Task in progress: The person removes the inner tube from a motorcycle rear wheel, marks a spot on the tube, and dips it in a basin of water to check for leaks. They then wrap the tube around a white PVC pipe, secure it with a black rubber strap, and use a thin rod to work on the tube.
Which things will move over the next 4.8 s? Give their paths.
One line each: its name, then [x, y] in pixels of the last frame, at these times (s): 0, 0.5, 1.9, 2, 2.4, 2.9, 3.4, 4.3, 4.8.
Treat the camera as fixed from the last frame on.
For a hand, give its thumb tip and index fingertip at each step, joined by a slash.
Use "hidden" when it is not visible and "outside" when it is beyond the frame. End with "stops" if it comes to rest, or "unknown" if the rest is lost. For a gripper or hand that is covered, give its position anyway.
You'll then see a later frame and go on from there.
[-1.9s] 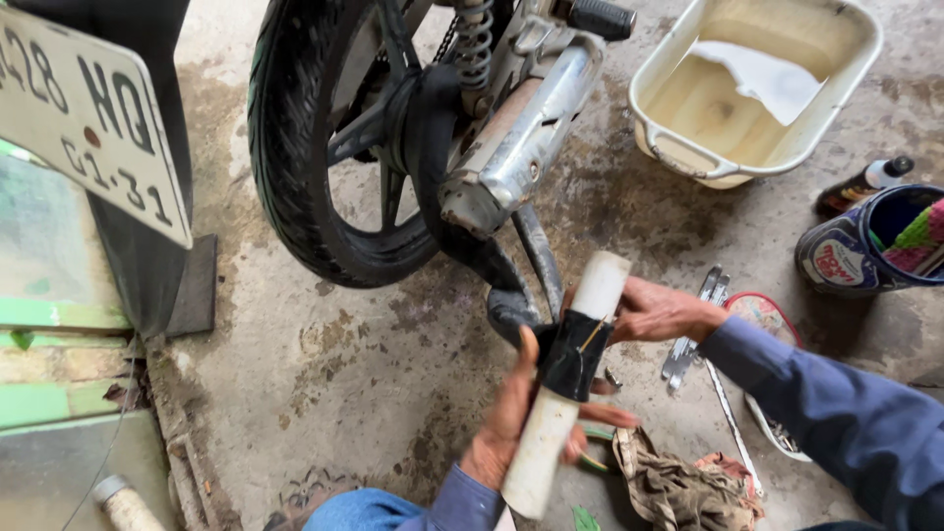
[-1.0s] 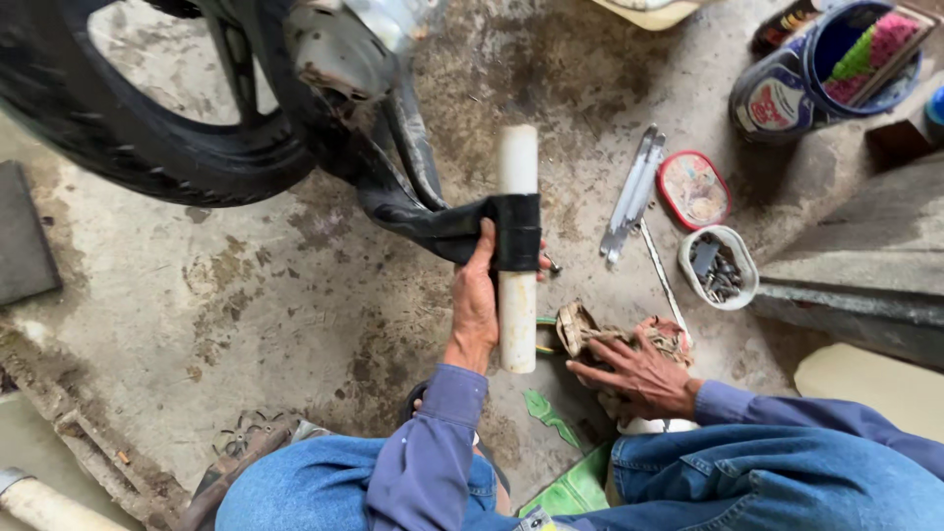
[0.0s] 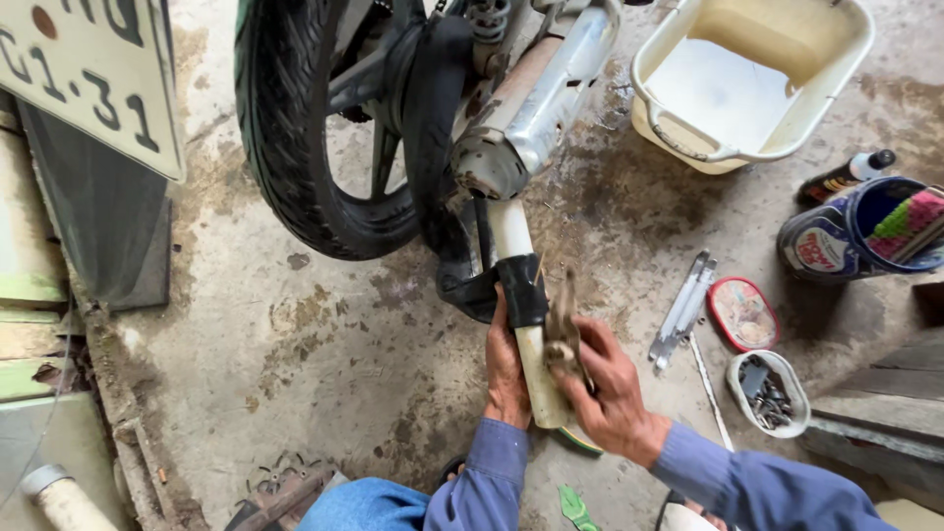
white PVC pipe: [527, 310] [546, 312] [518, 320] [515, 317] [538, 325] [539, 324] [551, 330] [539, 314] [546, 297]
black rubber inner tube: [454, 273] [436, 291] [439, 278] [446, 273] [451, 276] [445, 284] [440, 284] [438, 280] [442, 263]
dirty brown rag: [566, 336] [603, 299] [573, 295] [582, 308] [584, 299] [587, 319] [592, 304] [578, 347] [599, 296]
left hand: [499, 289]/[539, 282] [516, 297]/[531, 293] [487, 297]/[523, 287] [491, 294]/[529, 282] [508, 294]/[544, 296] [503, 292]/[541, 300] [522, 302]/[537, 296] [504, 290]/[531, 293] [514, 270]/[530, 265]
right hand: [564, 359]/[554, 332] [546, 346]/[541, 309] [556, 348]/[540, 314] [570, 334]/[560, 303] [570, 318]/[556, 294] [568, 329]/[567, 310] [547, 345]/[534, 300] [569, 349]/[562, 335] [569, 304]/[572, 298]

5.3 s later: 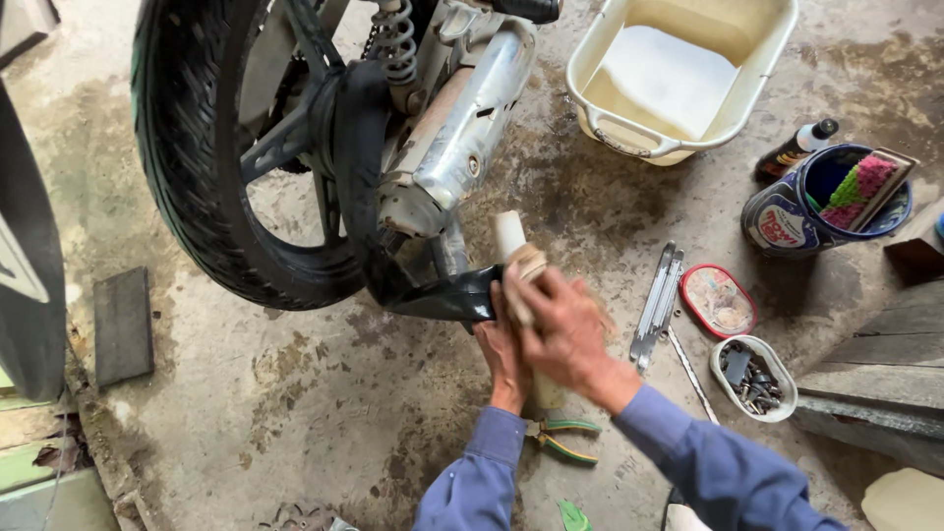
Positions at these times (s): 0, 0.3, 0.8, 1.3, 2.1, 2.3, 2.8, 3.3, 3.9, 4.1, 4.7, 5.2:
white PVC pipe: [527, 307] [516, 302] [498, 304] [526, 322] [511, 318] [510, 317] [508, 318] [514, 318] [520, 324] [518, 323] [506, 318] [509, 311]
black rubber inner tube: [403, 298] [404, 287] [399, 284] [430, 269] [423, 272] [424, 269] [419, 279] [409, 284] [422, 275] [423, 276] [407, 282] [393, 301]
dirty brown rag: [540, 291] [529, 309] [534, 330] [534, 292] [538, 313] [544, 297] [534, 316] [565, 305] [571, 294] [539, 304] [529, 320] [526, 327]
left hand: [495, 289]/[513, 290] [482, 291]/[505, 287] [464, 283]/[503, 290] [502, 288]/[533, 292] [491, 286]/[515, 289] [493, 286]/[524, 297] [478, 288]/[507, 288] [485, 284]/[518, 298] [495, 290]/[532, 309] [491, 287]/[526, 299] [475, 285]/[508, 287] [479, 289]/[489, 296]
right hand: [520, 311]/[508, 266] [518, 352]/[506, 319] [586, 311]/[564, 292] [555, 315]/[517, 277] [547, 340]/[531, 297] [552, 321]/[536, 281] [541, 348]/[516, 305] [583, 300]/[557, 270] [590, 286]/[564, 265] [558, 319]/[543, 293] [545, 356]/[517, 322] [530, 341]/[520, 297]

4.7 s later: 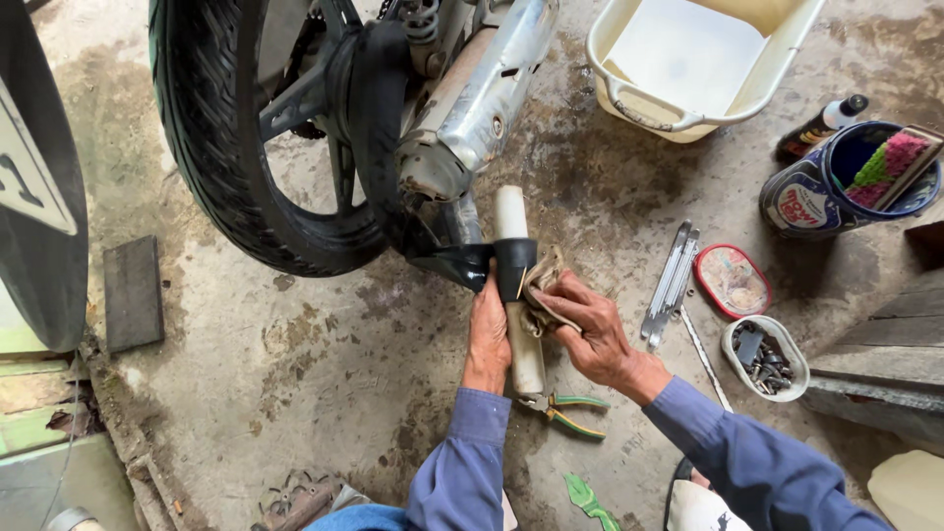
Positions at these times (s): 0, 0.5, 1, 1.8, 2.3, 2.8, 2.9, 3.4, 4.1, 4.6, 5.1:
white PVC pipe: [519, 291] [521, 285] [526, 282] [531, 284] [524, 288] [538, 295] [536, 293] [516, 287] [524, 281] [527, 285] [532, 294]
black rubber inner tube: [420, 252] [405, 272] [421, 276] [435, 247] [426, 253] [445, 235] [444, 235] [436, 242] [443, 236] [425, 256] [428, 256]
dirty brown rag: [546, 291] [542, 297] [543, 286] [559, 267] [566, 291] [566, 255] [570, 262] [553, 290] [564, 269] [563, 280] [565, 264]
left hand: [490, 256]/[523, 259] [492, 262]/[502, 269] [496, 262]/[513, 288] [501, 256]/[535, 261] [496, 260]/[529, 265] [515, 258]/[549, 280] [514, 259]/[549, 278] [493, 256]/[522, 261] [505, 255]/[533, 258] [493, 261]/[521, 263] [500, 267]/[528, 274]
right hand: [561, 327]/[534, 292] [546, 312]/[538, 267] [546, 312]/[529, 267] [568, 289]/[549, 249] [582, 293]/[548, 264] [591, 284]/[554, 253] [589, 288]/[560, 253] [575, 312]/[543, 280] [566, 278]/[563, 246] [539, 285]/[540, 254] [547, 290]/[542, 276]

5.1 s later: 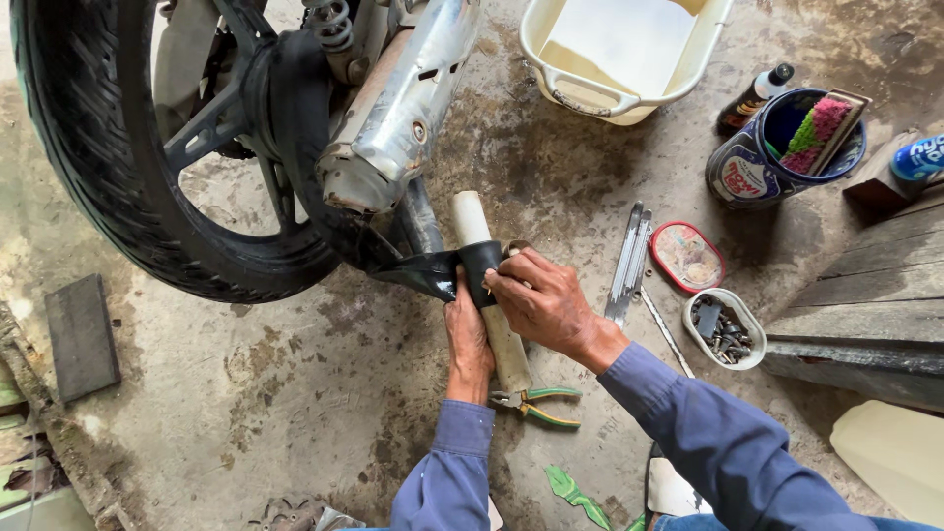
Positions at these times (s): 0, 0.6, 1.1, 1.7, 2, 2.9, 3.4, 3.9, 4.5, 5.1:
white PVC pipe: [491, 292] [499, 294] [498, 297] [493, 293] [513, 304] [490, 305] [487, 300] [490, 303] [505, 309] [505, 309]
black rubber inner tube: [381, 265] [382, 265] [395, 260] [389, 263] [395, 267] [391, 265] [401, 256] [398, 258] [400, 268] [394, 270]
dirty brown rag: [521, 258] [524, 265] [536, 290] [542, 274] [519, 268] [525, 289] [514, 278] [540, 276] [518, 279] [516, 280]
left hand: [455, 269]/[485, 273] [465, 272]/[495, 275] [470, 271]/[496, 277] [461, 275]/[505, 277] [479, 278]/[510, 297] [473, 286]/[494, 282] [474, 286]/[500, 291] [468, 278]/[507, 288] [486, 288]/[501, 284] [485, 290]/[494, 276]
right hand: [497, 289]/[489, 276] [499, 277]/[514, 279] [696, 274]/[729, 262] [544, 263]/[537, 241] [521, 288]/[501, 261] [505, 295]/[483, 274] [507, 283]/[482, 261] [540, 258]/[532, 242] [507, 285]/[485, 261] [514, 292]/[494, 272]

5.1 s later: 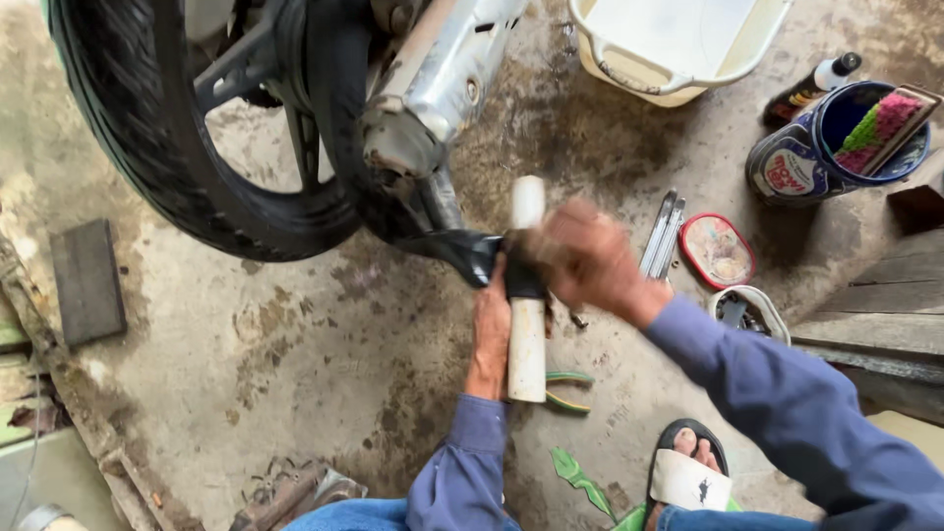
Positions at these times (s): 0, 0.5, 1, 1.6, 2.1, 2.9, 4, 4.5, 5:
black rubber inner tube: [416, 239] [432, 225] [403, 245] [430, 232] [412, 235] [442, 223] [433, 231] stops
dirty brown rag: [549, 260] [554, 261] [584, 253] [554, 260] [570, 264] [802, 439] hidden hidden hidden
thin metal blade: [707, 318] [707, 318] [707, 318] [707, 318] [707, 318] [707, 318] [688, 316] [702, 350] [634, 249]
left hand: [510, 267]/[518, 253] [501, 266]/[527, 282] [520, 271]/[517, 244] [502, 266]/[529, 285] [530, 276]/[532, 268] [509, 253]/[560, 266] [503, 257]/[549, 270] [502, 256]/[550, 271] [511, 253]/[554, 267]
right hand: [545, 272]/[527, 250] [540, 270]/[517, 245] [543, 274]/[534, 268] [542, 276]/[517, 249] [544, 268]/[517, 249] [827, 411]/[815, 407] [686, 349]/[701, 345] [713, 385]/[727, 388] [694, 275]/[687, 262]

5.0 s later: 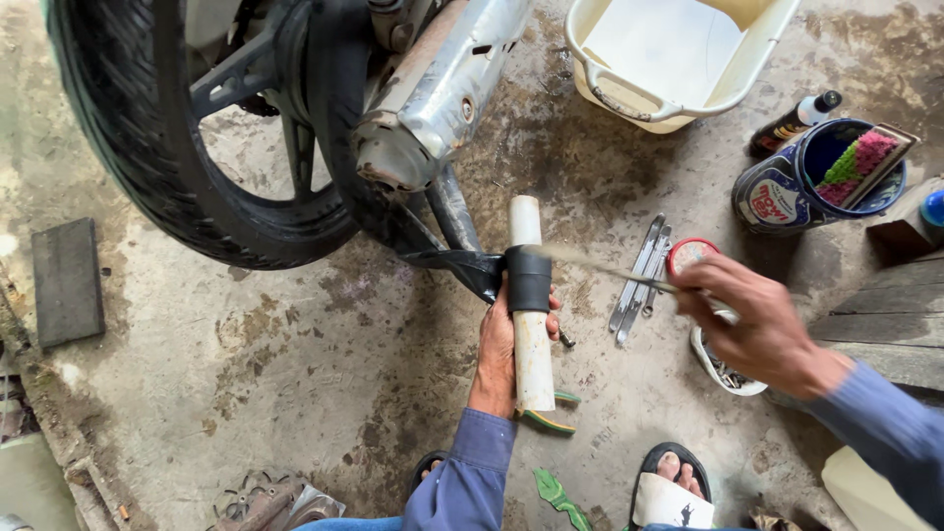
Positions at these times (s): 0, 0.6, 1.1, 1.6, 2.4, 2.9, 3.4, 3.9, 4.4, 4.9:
white PVC pipe: [531, 304] [519, 310] [522, 311] [528, 309] [521, 304] [529, 303] [523, 252] stops
black rubber inner tube: [419, 248] [420, 244] [426, 246] [427, 246] [423, 242] [419, 252] [400, 224] stops
thin metal blade: [627, 276] [546, 284] [570, 257] [573, 252] [552, 286] [544, 294] [555, 219] [584, 190] [573, 194] [570, 201]
left hand: [502, 271]/[545, 287] [508, 285]/[541, 292] [508, 285]/[543, 294] [512, 280]/[547, 291] [505, 276]/[544, 287] [496, 269]/[547, 288] [488, 216]/[540, 242] [493, 205]/[537, 226] stops
right hand: [683, 301]/[676, 288] [584, 271]/[557, 261] [590, 270]/[560, 253] [598, 272]/[569, 253] [588, 270]/[561, 262] [597, 280]/[565, 256] [590, 216]/[561, 202] [589, 204]/[562, 190] [584, 202]/[558, 196] [591, 214]/[566, 196]

